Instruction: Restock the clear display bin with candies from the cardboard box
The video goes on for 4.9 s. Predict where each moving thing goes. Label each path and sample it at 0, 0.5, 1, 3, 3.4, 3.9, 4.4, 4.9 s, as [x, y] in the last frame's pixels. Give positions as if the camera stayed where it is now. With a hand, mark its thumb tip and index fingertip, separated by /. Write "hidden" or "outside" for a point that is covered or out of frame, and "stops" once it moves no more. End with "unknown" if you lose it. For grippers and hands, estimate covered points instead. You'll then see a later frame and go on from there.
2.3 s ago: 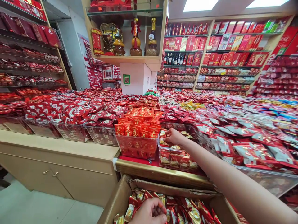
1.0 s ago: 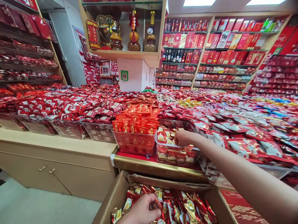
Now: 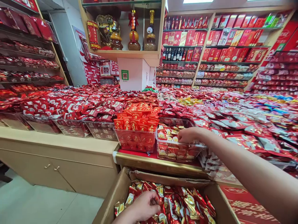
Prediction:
red and gold candy packet: hidden hidden hidden hidden [174, 194] [168, 194] [164, 190] [172, 171]
red and gold candy packet: hidden hidden hidden hidden [160, 189] [160, 203] [158, 202] [161, 199]
left hand: [158, 210]/[161, 208] [157, 210]/[160, 207] [158, 211]/[159, 208] [156, 209]/[155, 207] [155, 181]/[153, 182] [162, 192]/[161, 190] [167, 205]/[168, 196] [163, 198]/[161, 190]
right hand: [184, 143]/[182, 146] [184, 143]/[181, 144] [170, 136]/[168, 130] [166, 208]/[163, 211] [171, 181]/[172, 182] [168, 183]/[167, 185] [162, 193]/[163, 186] [175, 175]/[172, 161]

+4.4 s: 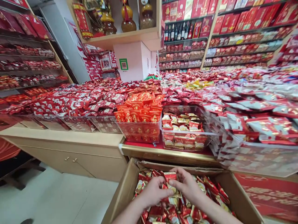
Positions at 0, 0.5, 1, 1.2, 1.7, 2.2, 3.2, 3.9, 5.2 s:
red and gold candy packet: [170, 180] [177, 165] [166, 109] hidden hidden hidden hidden hidden hidden
red and gold candy packet: [165, 192] [168, 189] [163, 187] [162, 186] [162, 186] [163, 185] [170, 165] hidden hidden
left hand: [174, 195]/[175, 186] [170, 189]/[167, 181] [166, 189]/[164, 183] [166, 190]/[164, 184] [166, 192]/[165, 186] [168, 191]/[165, 178] [167, 165]/[163, 155] [165, 179]/[165, 175] [164, 211]/[168, 211]
right hand: [169, 184]/[169, 177] [180, 168]/[177, 154] [165, 113]/[169, 110] [163, 116]/[165, 116] [164, 115]/[166, 116] [167, 103]/[168, 106] [179, 173]/[180, 169] [181, 122]/[180, 124] unknown

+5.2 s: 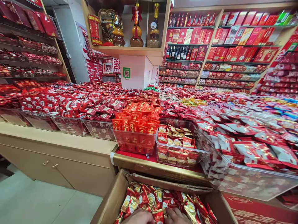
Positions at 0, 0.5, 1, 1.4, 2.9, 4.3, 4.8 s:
red and gold candy packet: hidden hidden hidden [161, 191] [178, 122] hidden hidden

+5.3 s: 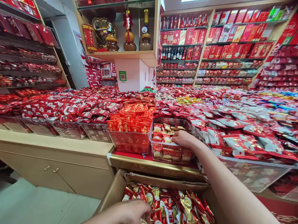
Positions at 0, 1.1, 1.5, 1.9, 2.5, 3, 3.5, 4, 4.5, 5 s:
red and gold candy packet: hidden [162, 189] [164, 183] [165, 182] hidden hidden hidden hidden hidden hidden
left hand: outside/[151, 216] [159, 179]/[156, 182] [162, 192]/[161, 178] [166, 194]/[159, 166] [168, 139]/[170, 136] [166, 139]/[166, 137] [170, 130]/[170, 132] [165, 212]/[173, 210] [155, 203]/[160, 202] [159, 195]/[159, 191]
right hand: [174, 139]/[173, 142] [166, 182]/[169, 190] [169, 187]/[167, 172] [174, 173]/[175, 179] [176, 130]/[175, 128] [177, 134]/[176, 132] [175, 131]/[175, 131] [166, 213]/[159, 202] [172, 206]/[165, 200] [165, 195]/[163, 189]

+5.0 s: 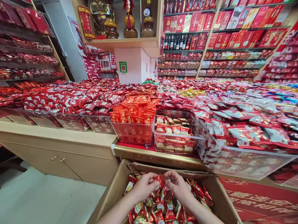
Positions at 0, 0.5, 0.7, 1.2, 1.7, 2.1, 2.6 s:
red and gold candy packet: [160, 182] [160, 178] [161, 179] [163, 185] [163, 176] [160, 174] [163, 173]
left hand: [161, 182]/[161, 178] [161, 177]/[161, 171] [161, 176]/[161, 172] [163, 184]/[165, 182] [164, 185]/[164, 180] [161, 176]/[159, 179] [151, 168]/[156, 177]
right hand: [167, 182]/[165, 177] [164, 179]/[163, 180] [165, 174]/[167, 182] [163, 180]/[165, 184] [164, 179]/[164, 180] [163, 183]/[162, 173] [168, 183]/[162, 183]

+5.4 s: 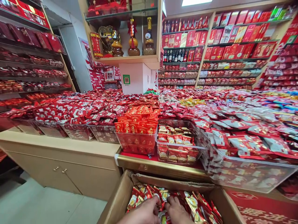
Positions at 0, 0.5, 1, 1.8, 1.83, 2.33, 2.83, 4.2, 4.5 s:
white and red candy packet: [163, 217] [160, 196] [162, 181] [166, 183] [166, 182] [163, 175] [162, 177] hidden hidden
left hand: [157, 222]/[160, 207] [166, 205]/[165, 203] [162, 180]/[168, 190] [165, 188]/[162, 191] [165, 188]/[162, 191] [161, 182]/[162, 189] [164, 184]/[164, 182] [165, 201]/[163, 201] unknown

